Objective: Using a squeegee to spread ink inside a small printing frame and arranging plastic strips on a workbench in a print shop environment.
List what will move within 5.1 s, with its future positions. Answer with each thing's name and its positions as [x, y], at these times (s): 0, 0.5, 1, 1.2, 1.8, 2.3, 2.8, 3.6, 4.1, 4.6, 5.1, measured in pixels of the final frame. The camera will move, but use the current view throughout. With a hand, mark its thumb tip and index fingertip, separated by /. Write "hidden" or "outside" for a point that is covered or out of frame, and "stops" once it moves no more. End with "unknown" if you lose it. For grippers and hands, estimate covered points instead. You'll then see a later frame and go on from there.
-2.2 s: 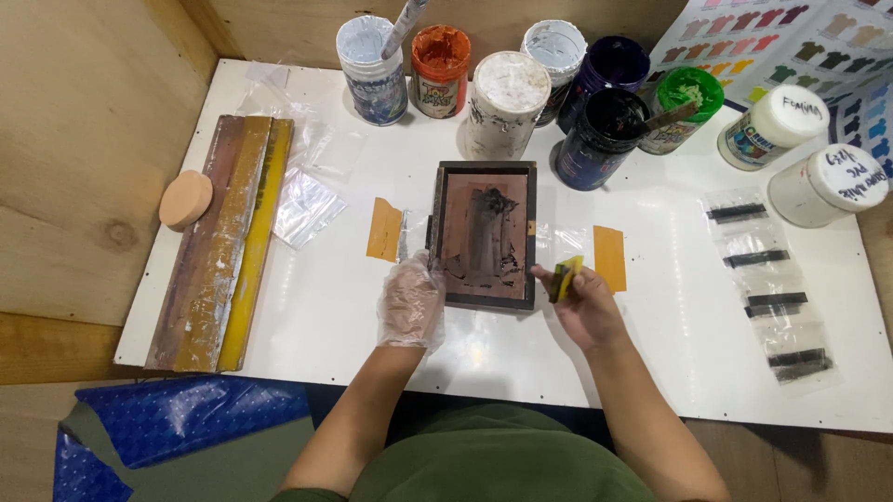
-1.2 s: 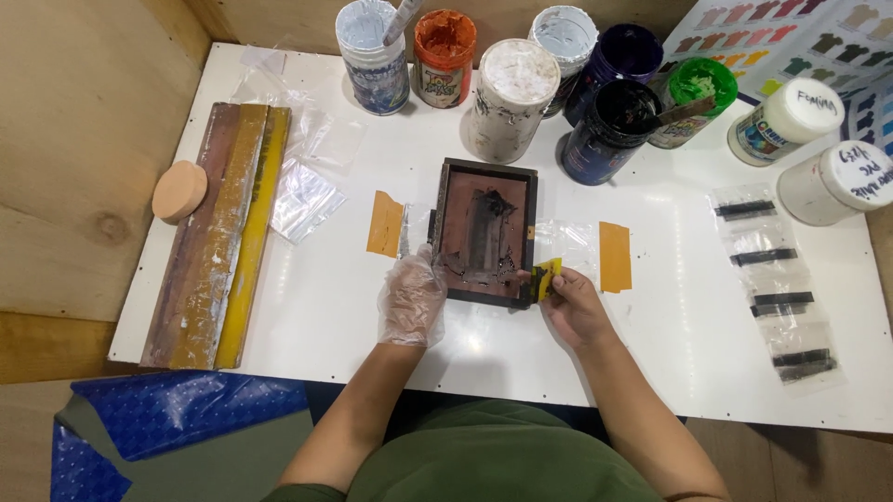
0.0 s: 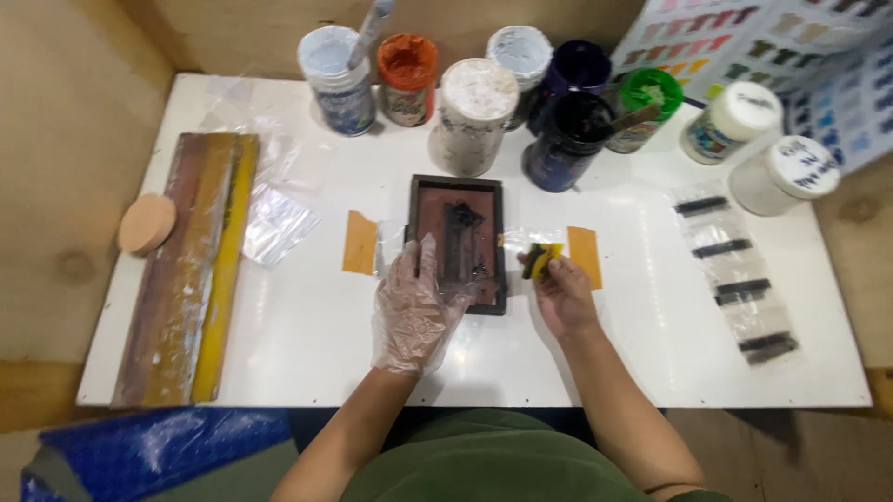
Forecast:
small yellow squeegee: [541, 259] [517, 253] [483, 234] [478, 215] [493, 250] [491, 256] [471, 256] [463, 258] [455, 258] [457, 255] [476, 187]
left hand: [471, 297]/[432, 238] [486, 297]/[425, 244] [485, 304]/[423, 246] [486, 308]/[419, 251] [487, 274]/[403, 246] [493, 297]/[417, 248] [494, 311]/[422, 249] [491, 305]/[422, 250] [486, 309]/[423, 250] [490, 308]/[423, 249] [494, 307]/[422, 249]
right hand: [554, 261]/[544, 255] [522, 254]/[518, 246] [488, 238]/[494, 229] [485, 219]/[487, 209] [500, 250]/[506, 244] [497, 256]/[503, 253] [477, 254]/[485, 250] [470, 258]/[477, 254] [460, 261]/[461, 253] [464, 259]/[460, 252] [481, 185]/[488, 177]

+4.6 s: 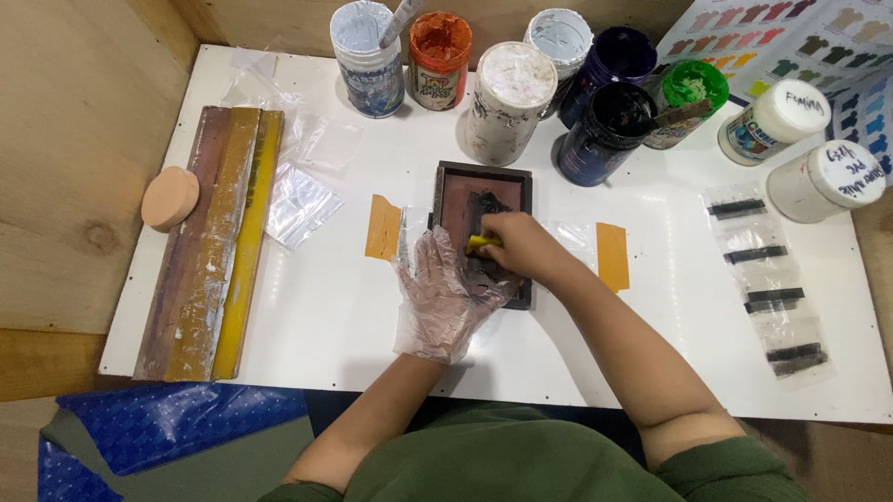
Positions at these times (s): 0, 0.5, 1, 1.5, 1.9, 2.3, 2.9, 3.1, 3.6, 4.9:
small yellow squeegee: [481, 245] [502, 177] [488, 198] [496, 190] [493, 187] [485, 195] [485, 238] [485, 252] [492, 193] [494, 238]
left hand: [512, 301]/[447, 238] [517, 300]/[446, 238] [514, 298]/[444, 238] [513, 300]/[445, 239] [512, 297]/[437, 234] [518, 288]/[435, 236] [513, 273]/[420, 233] [510, 310]/[440, 234] [508, 301]/[442, 236] [509, 300]/[443, 237]
right hand: [488, 250]/[485, 242] [508, 174]/[516, 166] [492, 193]/[491, 182] [501, 187]/[501, 177] [499, 185]/[499, 172] [491, 192]/[491, 182] [490, 233]/[488, 221] [492, 248]/[490, 235] [502, 187]/[506, 180] [501, 239]/[506, 230]

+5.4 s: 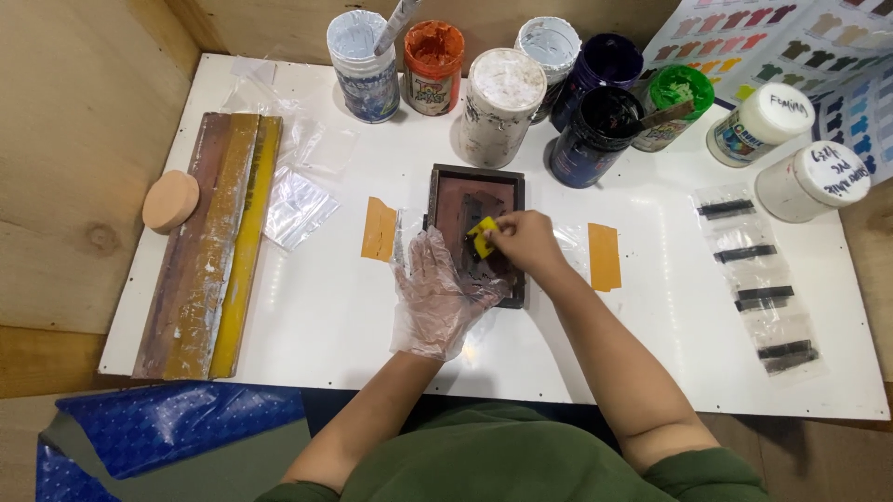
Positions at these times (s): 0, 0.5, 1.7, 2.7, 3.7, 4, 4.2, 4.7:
small yellow squeegee: [483, 236] [482, 240] [469, 246] [471, 246] [506, 213] [543, 220] [572, 213] [565, 218]
left hand: [502, 299]/[437, 238] [502, 299]/[440, 241] [501, 298]/[436, 238] [501, 299]/[436, 237] [503, 294]/[434, 239] [459, 271]/[426, 239] [447, 272]/[425, 259] [427, 275]/[414, 283]
right hand: [487, 237]/[490, 229] [486, 238]/[490, 232] [475, 246]/[478, 236] [480, 242]/[484, 231] [510, 213]/[515, 208] [555, 220]/[553, 219] [583, 218]/[573, 218] [578, 222]/[571, 220]

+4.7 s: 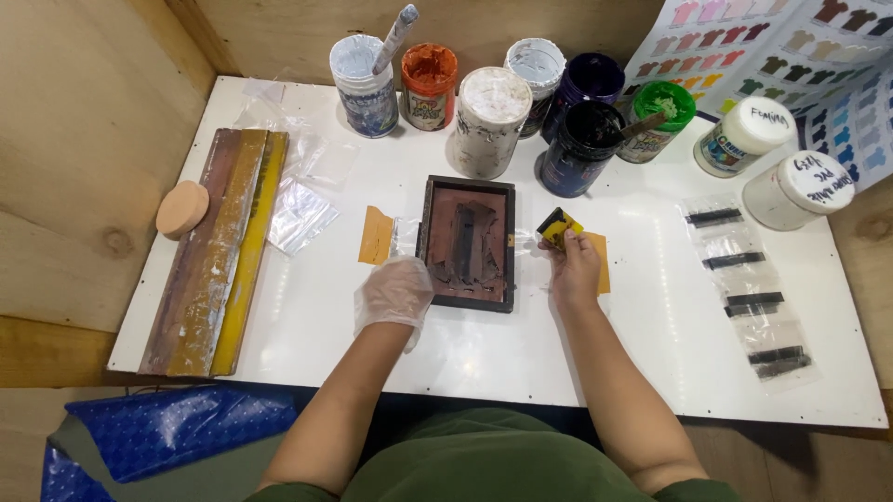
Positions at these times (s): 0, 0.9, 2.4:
small wooden screen printing frame: [467, 243] [382, 191] [526, 253]
small yellow squeegee: [558, 227] [559, 226] [600, 298]
left hand: [426, 282]/[413, 290] [352, 266]/[338, 272] [486, 310]/[477, 318]
right hand: [569, 231]/[563, 229] [569, 228]/[561, 225] [611, 297]/[592, 282]

